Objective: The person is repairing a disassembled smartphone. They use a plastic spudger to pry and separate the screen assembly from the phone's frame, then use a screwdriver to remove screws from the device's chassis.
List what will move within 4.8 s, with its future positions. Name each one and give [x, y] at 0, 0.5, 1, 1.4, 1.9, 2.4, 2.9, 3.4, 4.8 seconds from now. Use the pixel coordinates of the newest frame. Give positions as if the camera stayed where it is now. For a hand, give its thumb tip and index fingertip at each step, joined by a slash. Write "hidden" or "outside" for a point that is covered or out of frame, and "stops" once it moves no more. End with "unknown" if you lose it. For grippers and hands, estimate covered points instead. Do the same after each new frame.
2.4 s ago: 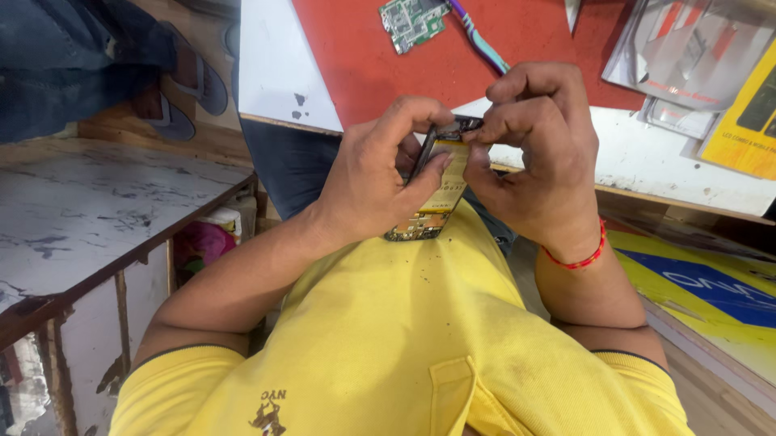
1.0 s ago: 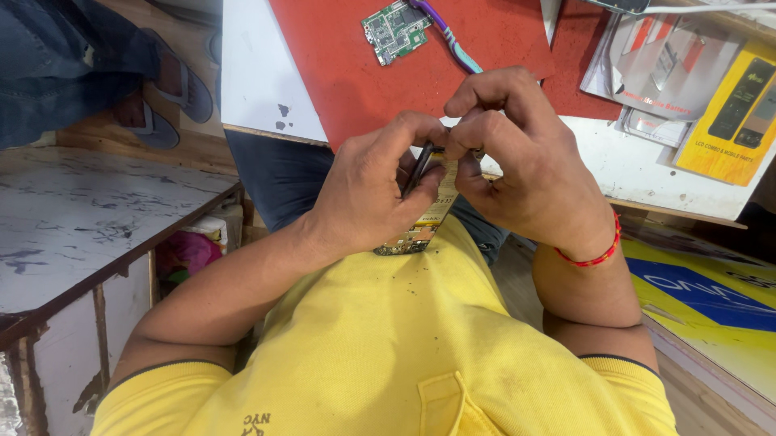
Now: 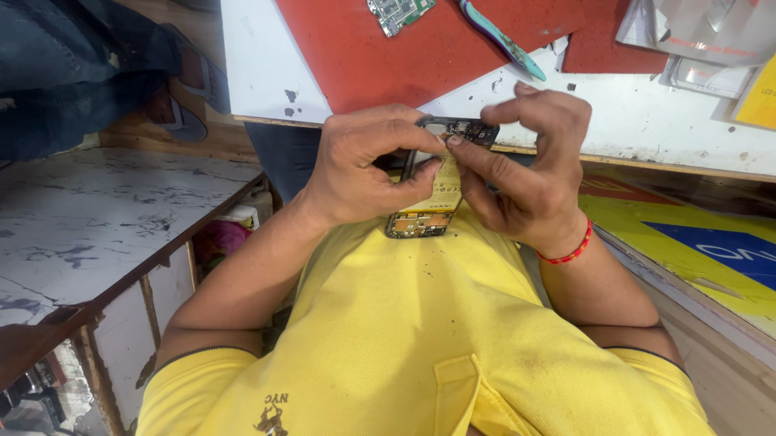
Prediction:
opened smartphone with exposed battery: [436, 182] [440, 179] [437, 176] [435, 176] [433, 179] [425, 188] [431, 160] [428, 161] [422, 164]
left hand: [434, 163]/[435, 145] [436, 153]/[434, 75] [439, 137]/[441, 107] [439, 137]/[440, 111] [442, 134]/[441, 120] [431, 130]/[429, 121] [429, 143]/[434, 123] [429, 141]/[439, 120] [423, 145]/[432, 130]
right hand: [463, 164]/[453, 145] [474, 152]/[463, 134] [492, 125]/[487, 87] [480, 125]/[471, 112] [468, 133]/[465, 121] [456, 130]/[446, 122] [467, 111]/[456, 103] [480, 100]/[463, 87] unknown

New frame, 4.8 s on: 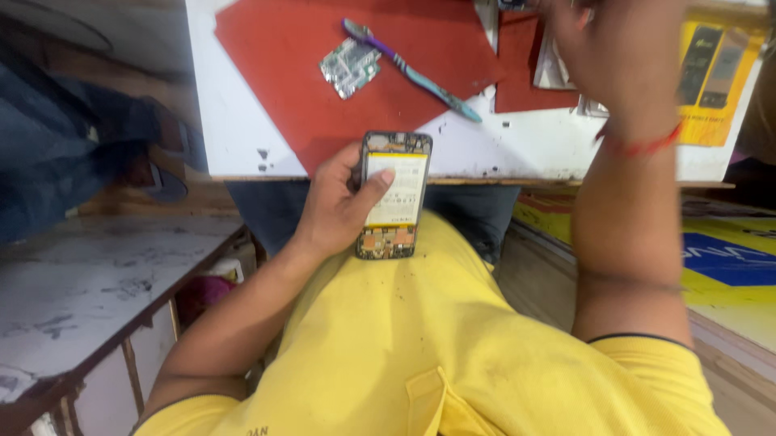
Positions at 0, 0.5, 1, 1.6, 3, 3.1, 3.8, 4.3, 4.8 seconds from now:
opened smartphone with exposed battery: [393, 196] [392, 199] [390, 197] [390, 195] [393, 214] [394, 218] [396, 218] [388, 208] [389, 207]
small black plastic speaker cover: hidden hidden hidden [491, 142] [427, 140] [435, 144] [431, 147] [398, 160] [402, 155]
left hand: [391, 179]/[398, 165] [386, 176]/[395, 161] [387, 175]/[396, 159] [387, 176]/[394, 160] [384, 178]/[386, 182] [385, 185]/[386, 185] [392, 186]/[387, 178] [379, 158]/[381, 158] [367, 161]/[388, 150]

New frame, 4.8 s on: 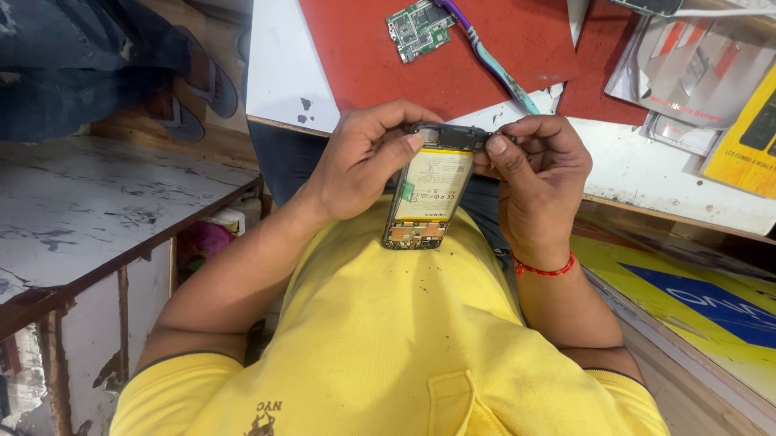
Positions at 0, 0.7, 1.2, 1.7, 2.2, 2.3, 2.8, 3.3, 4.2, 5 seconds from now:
left hand: [420, 135]/[442, 128] [416, 142]/[441, 127] [418, 142]/[444, 131] [421, 144]/[439, 130] [420, 144]/[441, 130] [423, 144]/[442, 130] [427, 150]/[446, 131] [434, 157]/[454, 128] stops
right hand: [499, 141]/[511, 131] [494, 145]/[513, 138] [485, 149]/[505, 143] [500, 141]/[524, 135] [491, 142]/[510, 135] [492, 140]/[511, 133] [487, 146]/[501, 140] [483, 148]/[496, 150] [475, 156]/[490, 159] [480, 147]/[488, 147]

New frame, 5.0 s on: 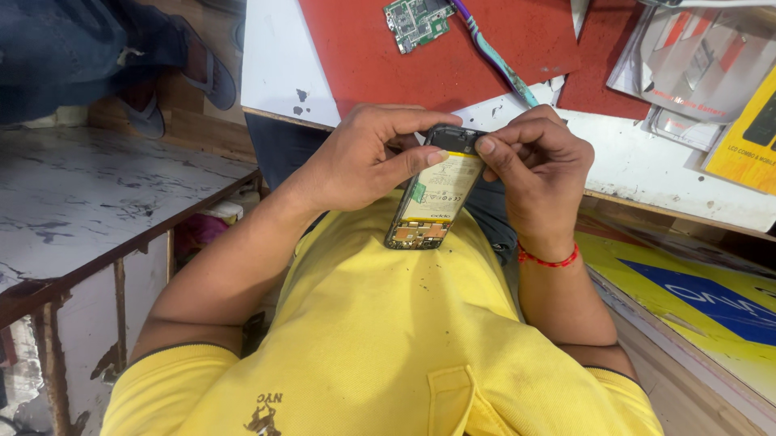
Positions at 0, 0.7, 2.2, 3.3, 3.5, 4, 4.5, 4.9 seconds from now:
opened smartphone with exposed battery: [438, 189] [441, 192] [425, 105] [415, 85] [429, 87] [435, 99] [434, 104] [427, 107]
small black plastic speaker cover: [458, 139] [461, 151] [504, 96] [449, 166] [451, 170] [448, 176] [447, 188] [444, 190]
left hand: [440, 155]/[459, 123] [444, 157]/[455, 142] [394, 106]/[388, 54] [434, 170]/[426, 104] [435, 176]/[436, 113] [432, 181]/[434, 118] [428, 192]/[437, 126] [422, 194]/[432, 126]
right hand: [483, 142]/[491, 142] [480, 155]/[473, 141] [492, 124]/[495, 101] [486, 160]/[484, 121] [524, 80]/[500, 68] [484, 78]/[482, 67] [482, 92]/[479, 73] [471, 140]/[471, 74]

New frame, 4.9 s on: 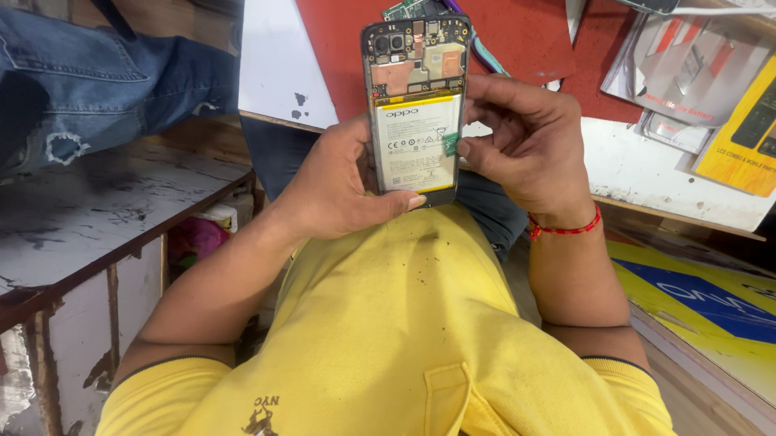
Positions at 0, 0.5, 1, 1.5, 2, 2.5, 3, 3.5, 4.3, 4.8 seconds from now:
opened smartphone with exposed battery: [417, 115] [410, 105] [416, 104] [419, 112] [431, 118] [435, 121] [426, 122] [418, 117] [445, 133] [434, 124]
small black plastic speaker cover: [435, 197] [437, 191] [439, 180] [443, 195] [441, 192] [443, 199] [450, 211] [452, 205] [448, 202] [446, 200]
left hand: [414, 202]/[423, 134] [415, 193]/[417, 117] [424, 186]/[417, 126] [428, 198]/[426, 130] [427, 198]/[425, 146] [428, 203]/[431, 150] [428, 213]/[433, 140] [429, 208]/[428, 131] [427, 195]/[428, 129] [431, 203]/[427, 146]
right hand: [462, 147]/[460, 82] [476, 155]/[464, 86] [462, 145]/[472, 113] [476, 121]/[479, 121] [497, 87]/[512, 74] [496, 89]/[514, 84] [490, 132]/[506, 101] [484, 159]/[485, 145] [476, 141]/[536, 97] [486, 145]/[530, 96]

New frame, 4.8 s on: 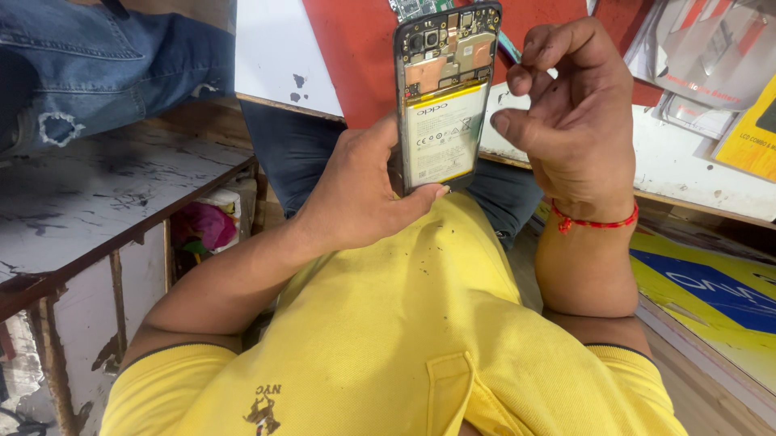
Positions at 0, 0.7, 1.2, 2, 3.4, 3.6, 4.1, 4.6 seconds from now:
opened smartphone with exposed battery: [444, 102] [422, 97] [417, 96] [447, 108] [443, 113] [436, 113] [441, 118] [442, 120]
small black plastic speaker cover: [456, 183] [457, 180] [459, 185] hidden [458, 194] [458, 198] stops
left hand: [440, 185]/[437, 126] [442, 185]/[432, 119] [436, 186]/[432, 111] [440, 178]/[436, 124] [439, 198]/[443, 135] [438, 200]/[440, 139] [440, 203]/[440, 143] [439, 206]/[445, 146]
right hand: [499, 123]/[547, 70] [484, 132]/[484, 116] [498, 135]/[491, 123] [479, 131]/[554, 88] [493, 125]/[526, 86] [495, 124]/[519, 97] [497, 106]/[505, 86] [508, 94]/[506, 88]

